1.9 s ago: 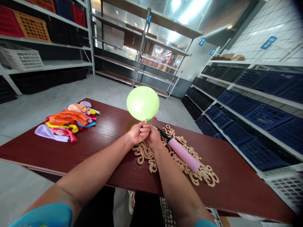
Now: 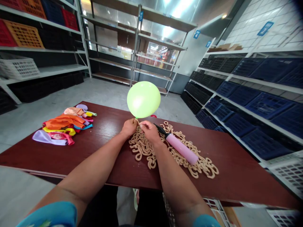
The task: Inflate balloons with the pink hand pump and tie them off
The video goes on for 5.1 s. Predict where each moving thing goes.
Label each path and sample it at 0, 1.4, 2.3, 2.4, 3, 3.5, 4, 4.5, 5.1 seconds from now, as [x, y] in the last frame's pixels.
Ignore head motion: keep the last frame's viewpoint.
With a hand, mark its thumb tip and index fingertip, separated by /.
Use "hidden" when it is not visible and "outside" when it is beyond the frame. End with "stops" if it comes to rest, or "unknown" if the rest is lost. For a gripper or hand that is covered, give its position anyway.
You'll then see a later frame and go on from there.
light green balloon: [143, 99] [143, 107] [145, 108] [145, 108] [137, 110] [137, 107] [146, 100] [155, 107] hidden
orange balloon: [62, 122] [62, 122] [62, 122] [62, 122] [62, 122] [62, 122] [62, 122] [62, 122] [69, 115]
tan elastic band: [139, 124] [144, 124] [142, 124] [142, 124] [147, 127] [146, 123] [142, 115] hidden hidden
right hand: [141, 125]/[139, 125] [144, 122]/[145, 124] [142, 123]/[142, 123] [142, 123]/[142, 125] [151, 121]/[151, 123] [151, 120]/[149, 122] [151, 122]/[149, 122] [149, 122]/[147, 123] [145, 123]/[144, 124]

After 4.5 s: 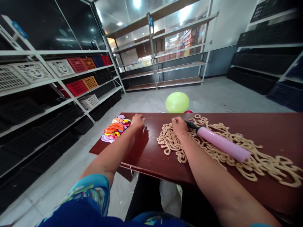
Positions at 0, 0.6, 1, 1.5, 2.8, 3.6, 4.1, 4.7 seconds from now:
orange balloon: [114, 128] [116, 123] [117, 119] [158, 129] [144, 122] [144, 122] [141, 121] [135, 113]
pink hand pump: [218, 142] [218, 142] [218, 142] [218, 142] [210, 136] [177, 134] [166, 128] [171, 123]
left hand: [144, 118]/[144, 117] [121, 128]/[122, 126] [119, 114]/[119, 114] [161, 123]/[161, 123] [152, 117]/[152, 114] [153, 117]/[152, 115] [143, 115]/[147, 118] [140, 100]/[144, 106]
right hand: [174, 119]/[173, 121] [170, 121]/[169, 122] [168, 120]/[167, 122] [162, 124]/[161, 119] [213, 143]/[222, 138] [183, 142]/[184, 132] [173, 134]/[172, 124] [177, 132]/[180, 124]

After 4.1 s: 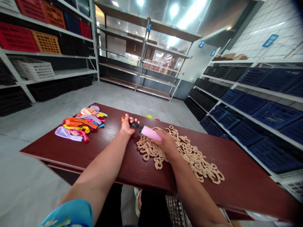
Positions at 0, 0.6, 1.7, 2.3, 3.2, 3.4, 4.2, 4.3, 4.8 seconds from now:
orange balloon: [124, 119] [122, 109] [109, 66] [127, 92] [123, 82] [127, 93] [123, 87] [126, 93] [101, 43]
pink hand pump: [149, 132] [155, 129] [157, 127] [157, 128] [160, 127] [161, 127] [159, 128] [160, 128] [159, 126]
left hand: [127, 113]/[131, 118] [131, 96]/[134, 104] [131, 74]/[133, 84] [145, 94]/[146, 104] [143, 90]/[144, 100] [147, 96]/[148, 106] [143, 94]/[145, 103] [146, 97]/[147, 107] [128, 68]/[129, 78]
right hand: [154, 139]/[155, 129] [156, 138]/[161, 131] stops

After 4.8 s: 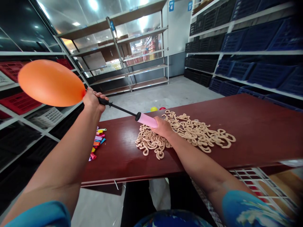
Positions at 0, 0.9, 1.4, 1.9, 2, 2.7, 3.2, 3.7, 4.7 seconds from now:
orange balloon: [51, 83] [54, 92] [91, 97] [61, 95] [46, 84] [91, 102] [60, 99] [88, 104] [87, 104]
left hand: [90, 87]/[95, 95] [93, 91]/[99, 98] [117, 97]/[122, 105] [98, 93]/[103, 101] [91, 90]/[96, 97] [116, 103]/[121, 109] [97, 96]/[103, 102] [117, 102]/[121, 108] [117, 102]/[120, 108]

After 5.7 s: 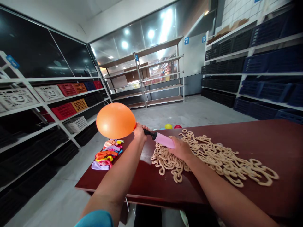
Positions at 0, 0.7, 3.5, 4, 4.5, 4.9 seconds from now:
orange balloon: [116, 121] [114, 122] [145, 127] [163, 119] [149, 116] [141, 116]
pink hand pump: [163, 139] [165, 140] [185, 151] stops
left hand: [138, 120]/[140, 125] [136, 120]/[139, 125] [158, 144]/[156, 141] [160, 144]/[159, 146] [147, 136]/[146, 139] [144, 135]/[144, 138]
right hand: [170, 147]/[170, 138] [171, 147]/[171, 138] [153, 148]/[151, 141] [158, 139]/[158, 141] [157, 154]/[159, 151] [159, 142]/[159, 143]

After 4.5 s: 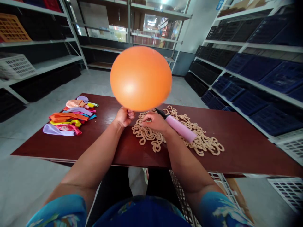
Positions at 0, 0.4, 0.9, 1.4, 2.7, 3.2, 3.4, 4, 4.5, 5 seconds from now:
orange balloon: [141, 79] [130, 74] [147, 86] [139, 93] [156, 94] [146, 89] [144, 85] [144, 92] [145, 93] [143, 95]
tan elastic band: hidden [146, 117] [149, 117] [141, 113] [134, 102] [133, 107] [137, 109] [137, 112] [139, 112] [140, 113]
left hand: [133, 105]/[131, 107] [129, 103]/[129, 105] [139, 107]/[141, 110] [141, 109]/[144, 111] [140, 109]/[140, 113] [136, 106]/[133, 109] [141, 109]/[137, 112] [137, 108]/[136, 114] [140, 111]/[140, 117] [141, 112]/[142, 117]
right hand: [141, 125]/[143, 123] [147, 113]/[145, 114] [149, 110]/[150, 110] [147, 117]/[139, 113] [128, 87]/[124, 83] [143, 111]/[142, 114] [142, 111]/[138, 110] [140, 113]/[140, 116] [143, 113]/[140, 113] [142, 113]/[143, 113]

